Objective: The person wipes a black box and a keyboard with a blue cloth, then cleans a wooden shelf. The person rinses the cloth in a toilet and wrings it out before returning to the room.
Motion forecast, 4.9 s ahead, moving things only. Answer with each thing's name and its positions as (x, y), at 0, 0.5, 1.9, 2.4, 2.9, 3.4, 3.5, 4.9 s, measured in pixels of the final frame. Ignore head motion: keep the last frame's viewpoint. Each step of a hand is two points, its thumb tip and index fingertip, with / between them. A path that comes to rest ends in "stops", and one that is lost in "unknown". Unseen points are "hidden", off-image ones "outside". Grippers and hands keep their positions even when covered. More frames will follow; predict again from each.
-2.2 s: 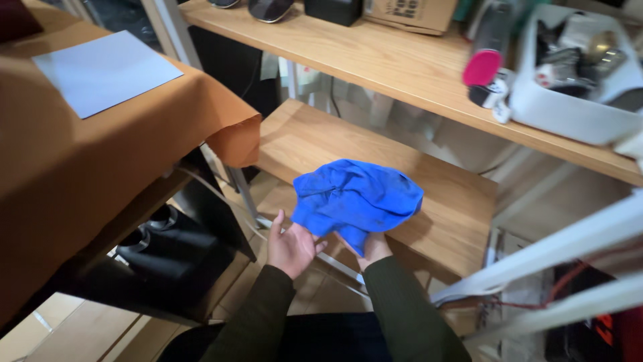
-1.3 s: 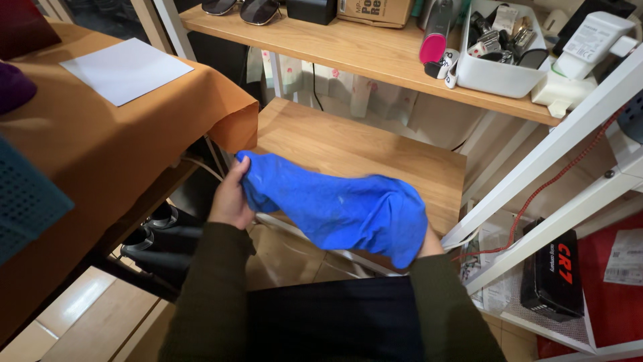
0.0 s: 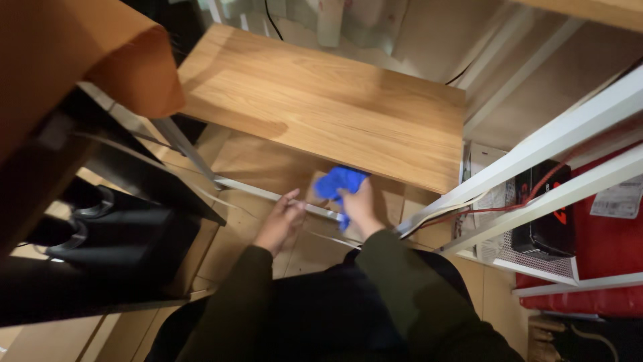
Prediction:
blue cloth: (339, 187) (399, 205) (271, 206) (268, 180) (265, 159) (311, 144) (299, 138) (266, 120)
left hand: (299, 202)/(301, 190) (303, 216)/(303, 203) (280, 180)/(281, 177) (291, 186)/(296, 181) (268, 225)/(270, 226) (262, 214)/(256, 205) (260, 220)/(256, 212) (263, 263)/(236, 240)
right hand: (341, 187)/(351, 175) (382, 208)/(391, 200) (293, 198)/(289, 194) (355, 150)/(363, 142) (281, 173)/(276, 162) (306, 143)/(313, 133) (295, 140)/(301, 130) (267, 135)/(267, 129)

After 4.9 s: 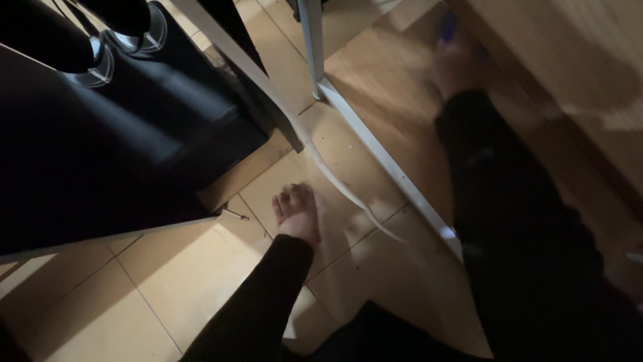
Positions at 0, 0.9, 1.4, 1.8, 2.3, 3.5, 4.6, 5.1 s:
blue cloth: (448, 28) (370, 118) (447, 245) (475, 244) (456, 217) (436, 170) outside (343, 58)
left hand: (317, 236)/(301, 186) (292, 205)/(291, 191) (325, 212)/(318, 204) (376, 221)/(371, 209) (371, 202)/(370, 195) (305, 237)/(297, 209) (337, 230)/(306, 192) (334, 231)/(302, 189)
right hand: (433, 55)/(438, 46) (383, 161)/(358, 144) (465, 285)/(440, 263) (505, 265)/(515, 252) (444, 236)/(442, 205) (414, 190)/(414, 170) outside (341, 80)/(338, 50)

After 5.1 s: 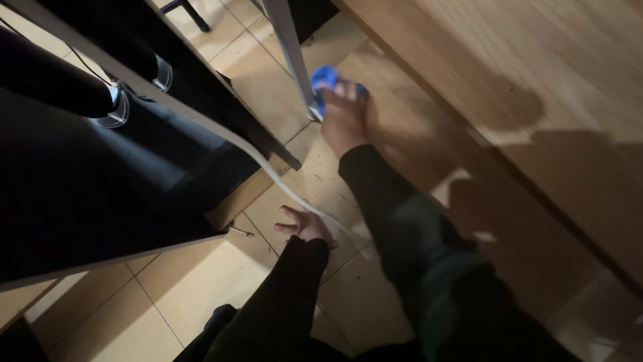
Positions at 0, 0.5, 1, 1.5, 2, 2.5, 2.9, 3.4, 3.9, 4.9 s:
blue cloth: (327, 85) (386, 148) (440, 206) (492, 261) (447, 268) (430, 211) (388, 199) (444, 341) outside (477, 125)
left hand: (335, 243)/(302, 204) (341, 240)/(298, 201) (273, 248)/(274, 221) (311, 229)/(311, 204) (348, 276)/(348, 242) (342, 278)/(338, 255) (355, 295)/(358, 283) (353, 331)/(389, 271) (292, 293)/(339, 254) (333, 230)/(361, 214)
right hand: (326, 105)/(321, 79) (370, 194)/(358, 176) (567, 227)/(591, 225) (466, 264)/(486, 253) (448, 262)/(473, 220) (413, 221)/(410, 205) (389, 212)/(401, 177) outside/(519, 307) outside/(493, 317) (474, 162)/(468, 128)

